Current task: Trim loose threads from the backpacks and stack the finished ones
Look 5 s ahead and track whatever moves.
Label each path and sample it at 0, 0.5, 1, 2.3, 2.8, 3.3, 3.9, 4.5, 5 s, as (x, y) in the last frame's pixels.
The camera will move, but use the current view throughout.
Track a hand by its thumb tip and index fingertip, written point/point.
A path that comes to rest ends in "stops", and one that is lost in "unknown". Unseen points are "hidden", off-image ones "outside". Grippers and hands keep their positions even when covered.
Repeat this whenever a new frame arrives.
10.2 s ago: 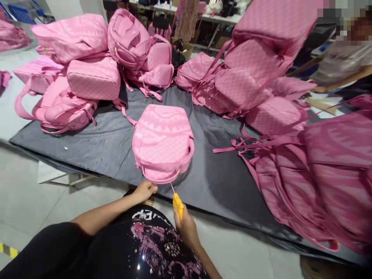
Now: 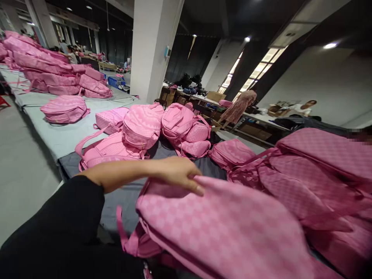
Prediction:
yellow air blow gun: hidden hidden hidden (182, 191) (176, 180) (179, 203) (194, 232) (216, 227) (209, 259)
pink patterned backpack: (224, 229) (189, 228) (180, 214) (169, 200) (168, 198) (168, 196) (167, 199) (170, 201) (173, 200)
left hand: (203, 198)/(188, 188) (209, 175)/(206, 167) (161, 224)/(159, 219) (139, 193)/(140, 199) (141, 195)/(143, 199) (157, 214)/(157, 200) (162, 216)/(161, 201) (185, 261)/(186, 252) (169, 244)/(165, 239)

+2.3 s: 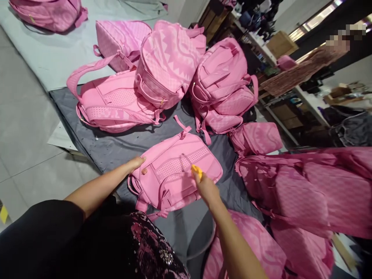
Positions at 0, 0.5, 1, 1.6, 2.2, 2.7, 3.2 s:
yellow air blow gun: (197, 172) (194, 160) (191, 184) (197, 212) (219, 212) (201, 231) (225, 254)
pink patterned backpack: (176, 172) (177, 171) (178, 170) (177, 174) (181, 178) (182, 177) (184, 176)
left hand: (146, 157)/(146, 162) (148, 159)/(149, 163) (161, 182)/(164, 169) (166, 187)/(169, 173) (180, 226)/(181, 219) (167, 209)/(164, 203) (178, 226)/(176, 221)
right hand: (188, 174)/(191, 179) (184, 166)/(188, 170) (195, 180)/(199, 185) (204, 201)/(206, 204) (223, 209)/(223, 211) (205, 230)/(202, 231) (220, 254)/(212, 251)

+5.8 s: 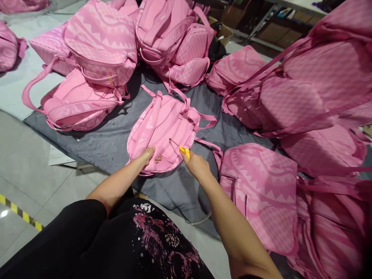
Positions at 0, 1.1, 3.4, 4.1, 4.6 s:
yellow air blow gun: (185, 153) (176, 142) (183, 176) (168, 176) (170, 177)
right hand: (180, 154)/(186, 157) (174, 141)/(184, 141) (179, 179)/(186, 180) (168, 183)/(174, 177) (168, 183)/(174, 178)

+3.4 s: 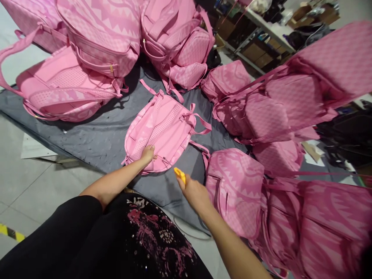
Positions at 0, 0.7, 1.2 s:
yellow air blow gun: (180, 176) (163, 174) (165, 176)
left hand: (154, 146)/(155, 147) (131, 134)/(135, 137) (135, 133)/(137, 136)
right hand: (177, 179)/(183, 179) (163, 181)/(168, 175) (163, 181)/(168, 176)

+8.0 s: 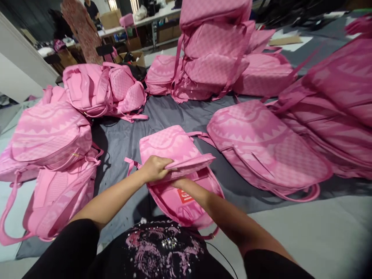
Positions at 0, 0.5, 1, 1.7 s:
pink patterned backpack: (177, 170) (164, 170) (153, 170) (159, 172)
left hand: (171, 167)/(169, 171) (171, 166)/(161, 173) (147, 164)/(143, 173) (160, 169)/(154, 177)

